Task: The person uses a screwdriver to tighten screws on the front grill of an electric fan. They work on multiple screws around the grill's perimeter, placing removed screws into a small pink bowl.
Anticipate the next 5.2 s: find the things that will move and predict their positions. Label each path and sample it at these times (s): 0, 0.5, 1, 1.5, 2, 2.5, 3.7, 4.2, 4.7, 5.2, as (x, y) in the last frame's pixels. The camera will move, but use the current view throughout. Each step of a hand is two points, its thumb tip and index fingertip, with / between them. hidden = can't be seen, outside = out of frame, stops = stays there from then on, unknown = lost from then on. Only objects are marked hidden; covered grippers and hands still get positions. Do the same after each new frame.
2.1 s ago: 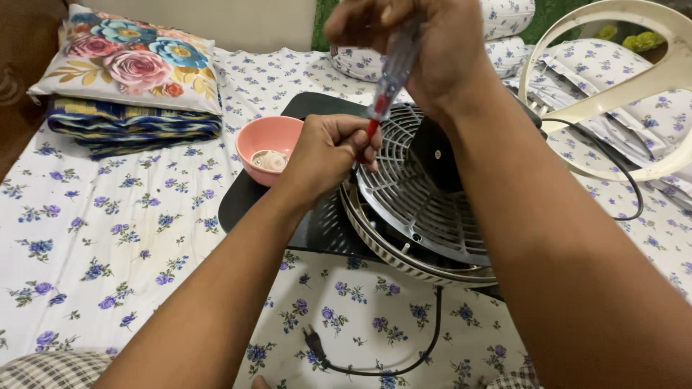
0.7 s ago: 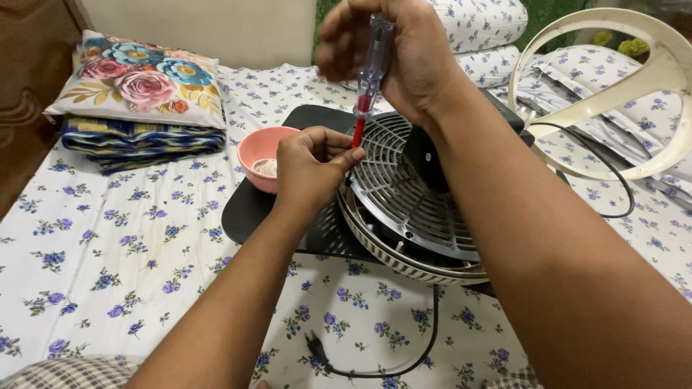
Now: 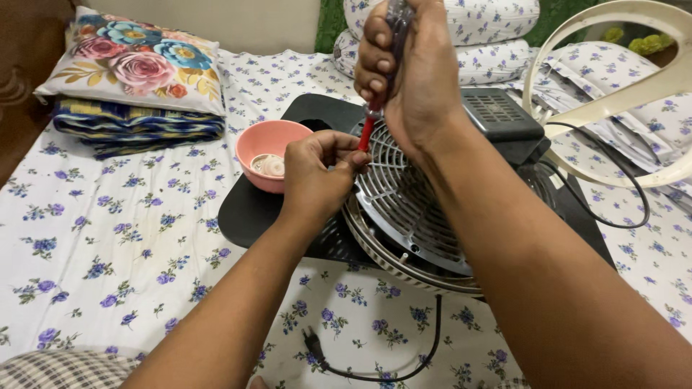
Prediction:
screwdriver with clear handle and red shaft: (378, 91) (381, 100) (368, 95) (395, 100) (371, 102) (385, 109) (381, 102) (373, 104) (374, 94) (393, 106)
left hand: (365, 152)/(364, 149) (359, 155)/(372, 153) (359, 150)/(366, 142) (358, 158)/(363, 144) (364, 160)/(359, 152) (362, 158)/(370, 153) (352, 194)/(344, 165) (350, 190)/(334, 162) (348, 189)/(339, 171) (349, 188)/(340, 173)
right hand: outside/(388, 43) (427, 14)/(382, 54) outside/(371, 48) outside/(409, 51) (402, 1)/(374, 44) outside/(417, 57) outside/(380, 42) (416, 3)/(378, 57) outside/(382, 22) outside/(424, 35)

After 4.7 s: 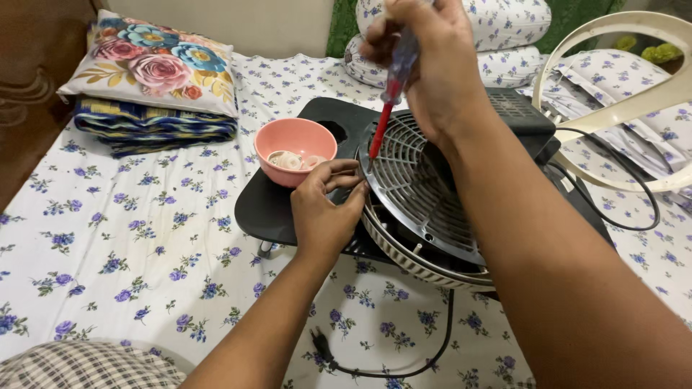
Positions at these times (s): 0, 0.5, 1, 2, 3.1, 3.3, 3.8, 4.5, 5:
screwdriver with clear handle and red shaft: (395, 89) (411, 102) (407, 100) (407, 104) (393, 109) (386, 100) (405, 93) stops
left hand: (364, 183)/(356, 165) (366, 182)/(356, 167) (366, 182)/(358, 168) (367, 182)/(358, 167) (366, 182)/(359, 166) (360, 172)/(354, 160) (365, 147)/(369, 135) (386, 154)/(374, 144) (377, 153)/(378, 147)
right hand: outside/(405, 19) outside/(444, 33) outside/(439, 29) outside/(442, 31) (434, 2)/(410, 42) outside/(380, 47) outside/(415, 26) (458, 4)/(423, 35) outside/(427, 21)

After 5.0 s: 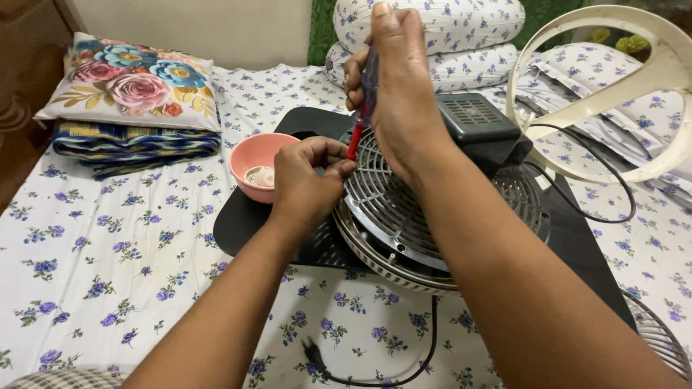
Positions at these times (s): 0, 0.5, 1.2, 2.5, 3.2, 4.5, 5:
screwdriver with clear handle and red shaft: (364, 106) (602, 127) (585, 202) (494, 246) (471, 253) (462, 262) (460, 262)
electric fan head with black grille and motor housing: (439, 197) (439, 197) (434, 178) (431, 179) (417, 179) stops
left hand: (349, 163)/(350, 157) (379, 208)/(311, 196) (373, 197)/(359, 181) (404, 248)/(395, 236) (393, 245)/(393, 242) (395, 245)/(389, 239) (395, 247)/(387, 239)
right hand: (388, 10)/(376, 35) (613, 7)/(615, 19) (537, 137)/(540, 160) (469, 248)/(460, 233) (452, 234)/(455, 230) (455, 253)/(431, 231) (455, 255)/(433, 231)

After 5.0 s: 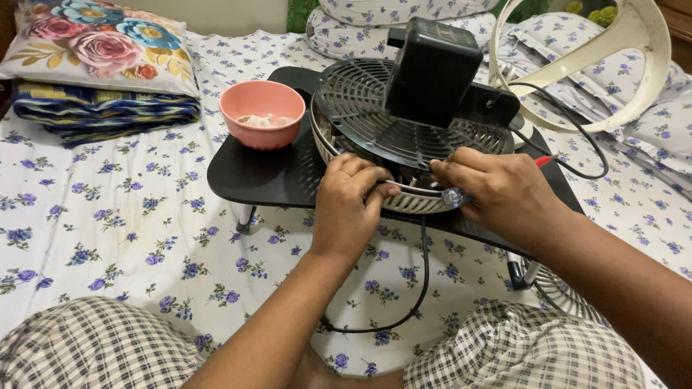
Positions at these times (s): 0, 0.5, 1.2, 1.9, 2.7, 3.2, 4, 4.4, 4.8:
screwdriver with clear handle and red shaft: (458, 197) (466, 203) (458, 207) (498, 200) (538, 208) (526, 201) (510, 187) (504, 177) (501, 178)
electric fan head with black grille and motor housing: (413, 124) (413, 126) (415, 122) (422, 121) (422, 119) (404, 114) (406, 115) (406, 112) (400, 114)
left hand: (396, 186)/(387, 179) (395, 188)/(391, 138) (399, 192)/(393, 148) (383, 193)/(395, 148) (381, 182)/(376, 129) (393, 181)/(379, 162) (390, 182)/(381, 164) (384, 182)/(381, 163) (359, 155)/(315, 138)
right hand: (453, 191)/(433, 168) (431, 208)/(436, 167) (431, 205)/(431, 165) (468, 185)/(473, 157) (504, 150)/(520, 167) (494, 142)/(504, 161) (496, 125)/(503, 139) (503, 116)/(507, 126) (500, 121)/(507, 128)

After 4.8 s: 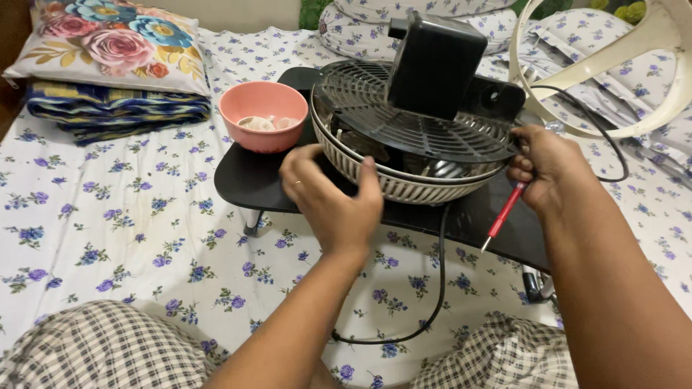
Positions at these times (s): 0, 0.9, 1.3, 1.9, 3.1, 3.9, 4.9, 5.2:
screwdriver with clear handle and red shaft: (520, 186) (529, 169) (567, 209) (628, 160) (584, 99) (578, 110) (573, 118) (568, 116)
electric fan head with black grille and motor housing: (415, 119) (426, 108) (430, 129) (437, 129) (436, 111) stops
left hand: (372, 161)/(327, 144) (373, 143)/(340, 139) (361, 151)/(341, 140) (363, 149)/(346, 126) (420, 167)/(404, 143) (477, 196)/(484, 186) stops
right hand: (519, 126)/(527, 134) (532, 98)/(538, 111) (514, 154)/(540, 174) (558, 126)/(576, 125) (529, 111)/(551, 102) (526, 117)/(548, 108) (522, 119)/(547, 111) (517, 118)/(545, 111)

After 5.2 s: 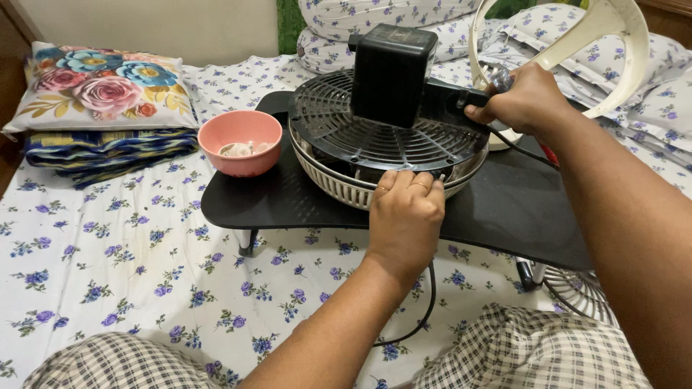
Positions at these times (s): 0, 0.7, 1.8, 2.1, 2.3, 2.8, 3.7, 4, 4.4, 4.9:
screwdriver with clear handle and red shaft: (519, 108) (501, 83) (501, 85) (498, 91) (525, 82) (538, 158) (480, 180) (548, 149) (499, 146) (493, 149)
left hand: (433, 196)/(437, 186) (434, 196)/(437, 184) (435, 191)/(444, 165) (439, 200)/(432, 144) (442, 197)/(433, 141) (440, 187)/(420, 154) (422, 170)/(430, 153) (417, 172)/(432, 149) stops
right hand: (471, 116)/(498, 107) (471, 116)/(500, 104) (468, 121)/(493, 106) (465, 123)/(488, 103) (481, 102)/(497, 87) (490, 166)/(501, 150) (443, 191)/(458, 174) (499, 154)/(511, 146) (477, 151)/(484, 162) (474, 157)/(487, 171)

